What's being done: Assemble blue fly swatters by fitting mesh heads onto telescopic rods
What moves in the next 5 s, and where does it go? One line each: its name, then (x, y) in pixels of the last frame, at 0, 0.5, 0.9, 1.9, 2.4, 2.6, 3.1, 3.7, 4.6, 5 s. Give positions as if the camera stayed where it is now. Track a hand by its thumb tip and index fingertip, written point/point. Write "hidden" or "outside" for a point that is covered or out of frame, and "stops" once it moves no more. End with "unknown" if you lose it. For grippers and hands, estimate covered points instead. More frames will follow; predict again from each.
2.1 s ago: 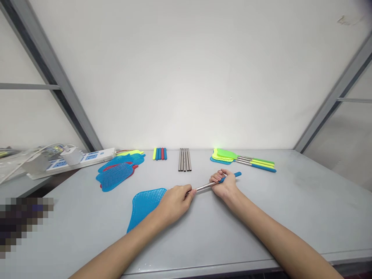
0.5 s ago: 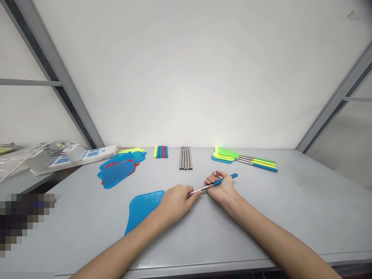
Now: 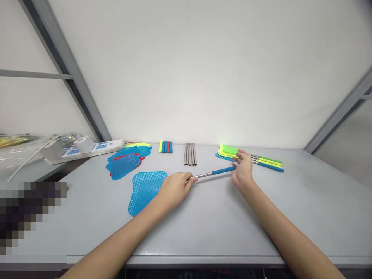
blue fly swatter with metal shaft and blue grip: (181, 181) (187, 184) (196, 186) (207, 202) (199, 187) (200, 184) (201, 187) (200, 189) (202, 188) (203, 185)
left hand: (197, 179)/(190, 187) (199, 185)/(192, 190) (206, 187)/(197, 192) (216, 206)/(209, 207) (204, 188)/(197, 194) (202, 187)/(192, 193) (200, 190)/(193, 197) (201, 191)/(193, 200) (206, 190)/(196, 197) (204, 188)/(196, 195)
right hand: (238, 156)/(238, 153) (198, 182)/(200, 191) (219, 188)/(223, 196) (219, 209)/(221, 213) (234, 186)/(237, 190) (237, 178)/(239, 186) (232, 174)/(242, 188) (232, 187)/(241, 195) (232, 188)/(232, 193) (235, 178)/(242, 186)

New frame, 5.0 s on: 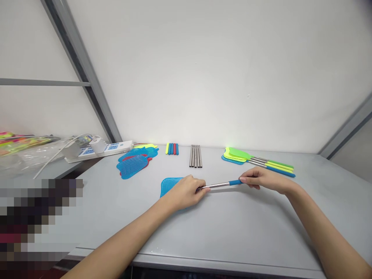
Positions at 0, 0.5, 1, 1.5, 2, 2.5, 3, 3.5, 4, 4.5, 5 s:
blue fly swatter with metal shaft and blue grip: (208, 187) (210, 191) (207, 189) (207, 191) (206, 192) (205, 194) (206, 191) (207, 171) (207, 177) (211, 180) (216, 180)
left hand: (209, 189)/(201, 196) (206, 193)/(199, 200) (205, 191)/(198, 198) (209, 195)/(201, 200) (207, 196)/(198, 200) (208, 197)/(199, 200) (209, 187)/(207, 193) (180, 154)/(177, 156) (185, 161)/(184, 164) (187, 161)/(185, 164) (193, 164)/(191, 167)
right hand: (242, 181)/(249, 189) (241, 182)/(246, 194) (235, 181)/(239, 194) (235, 189)/(235, 190) (230, 189)/(233, 196) (228, 191)/(233, 205) (228, 196)/(228, 197) (230, 181)/(231, 187) (228, 184)/(231, 194) (230, 185)/(236, 197) (224, 185)/(229, 191)

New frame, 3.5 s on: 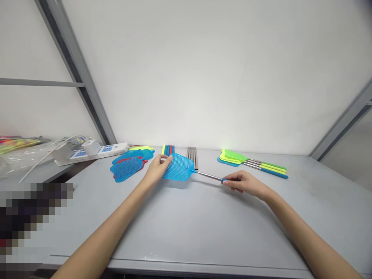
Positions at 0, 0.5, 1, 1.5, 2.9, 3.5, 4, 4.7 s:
blue fly swatter with metal shaft and blue grip: (202, 174) (203, 179) (207, 182) (212, 183) (219, 197) (218, 191) (214, 185) (222, 191)
left hand: (175, 157)/(173, 158) (181, 163)/(180, 166) (183, 164)/(181, 166) (189, 166)/(187, 169) (198, 176)/(196, 180) (196, 172)/(194, 177) (190, 166)/(189, 169) (201, 184)/(199, 170)
right hand: (225, 183)/(227, 190) (223, 187)/(226, 197) (226, 187)/(231, 199) (219, 188)/(225, 194) (215, 196)/(222, 206) (218, 191)/(220, 201) (221, 188)/(219, 195) (225, 192)/(229, 203)

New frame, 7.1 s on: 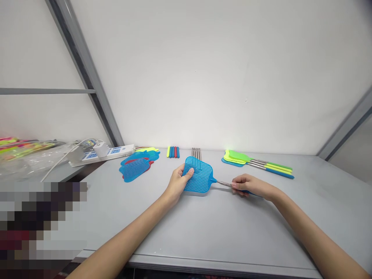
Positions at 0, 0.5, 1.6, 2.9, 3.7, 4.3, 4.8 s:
blue fly swatter with metal shaft and blue grip: (221, 183) (222, 186) (223, 187) (212, 175) (222, 167) (248, 156) (256, 159)
left hand: (197, 168)/(198, 168) (195, 169)/(196, 166) (199, 171)/(198, 170) (188, 167)/(187, 168) (192, 172)/(196, 170) (204, 179)/(206, 182) (204, 179)/(205, 184)
right hand: (232, 185)/(237, 194) (234, 191)/(240, 196) (236, 193)/(236, 198) (238, 171)/(239, 183) (255, 159)/(253, 162) (282, 155)/(278, 159) (287, 159)/(284, 159)

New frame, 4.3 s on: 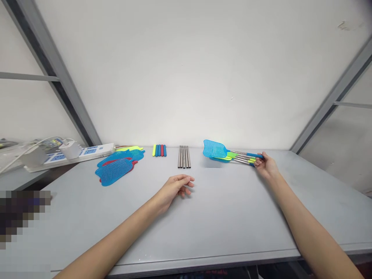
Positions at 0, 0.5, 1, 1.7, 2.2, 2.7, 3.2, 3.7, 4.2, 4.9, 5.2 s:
blue fly swatter with metal shaft and blue grip: (234, 153) (240, 155) (240, 155) (243, 157) stops
blue mesh swatter head: (116, 171) (116, 171) (116, 171) (116, 171) (115, 171) (132, 171) (119, 170) (137, 150) (161, 161) (172, 176) (170, 184)
telescopic metal rod: (189, 157) (189, 157) (189, 157) (189, 157) (189, 157) (189, 157) (189, 157) (189, 157) (188, 156) (198, 155) (199, 155)
left hand: (192, 178)/(194, 181) (192, 177)/(193, 182) (191, 177)/(192, 182) (178, 167)/(178, 169) (146, 164)/(137, 163) (160, 170)/(149, 166) (149, 167)/(138, 166) (152, 154)/(146, 145) (159, 154)/(164, 153) (167, 161)/(170, 167) (167, 163)/(167, 172)
right hand: (263, 151)/(260, 155) (267, 154)/(264, 154) (267, 156)/(268, 156) (224, 165)/(221, 165) (222, 165)/(218, 168) (222, 166)/(218, 169) (222, 166)/(218, 169) (220, 166)/(216, 170) (192, 165)/(187, 166) (202, 165)/(204, 163) (208, 163)/(207, 164)

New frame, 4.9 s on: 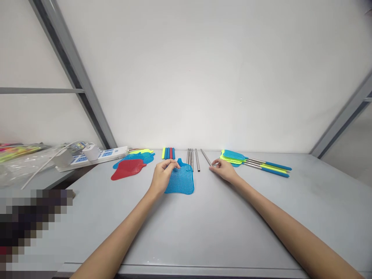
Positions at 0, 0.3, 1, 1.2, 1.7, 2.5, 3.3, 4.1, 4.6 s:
blue mesh swatter head: (180, 179) (179, 187) (181, 193) (184, 198) (189, 203) (190, 204) (190, 208) (186, 209) (185, 209)
telescopic metal rod: (206, 158) (206, 158) (209, 157) (208, 151) (215, 162) (213, 169) (214, 171) stops
left hand: (175, 163)/(179, 169) (176, 166)/(175, 174) (183, 169)/(181, 175) (188, 174)/(188, 174) (196, 180)/(198, 180) (199, 181)/(200, 182) (200, 186)/(201, 187) (199, 185)/(197, 190) (200, 184)/(197, 190)
right hand: (211, 168)/(213, 166) (216, 166)/(216, 167) (220, 158)/(219, 163) (221, 157)/(221, 159) (228, 152)/(228, 157) (225, 154)/(224, 159) (226, 153)/(225, 159) (223, 154)/(224, 163) (223, 154)/(224, 163)

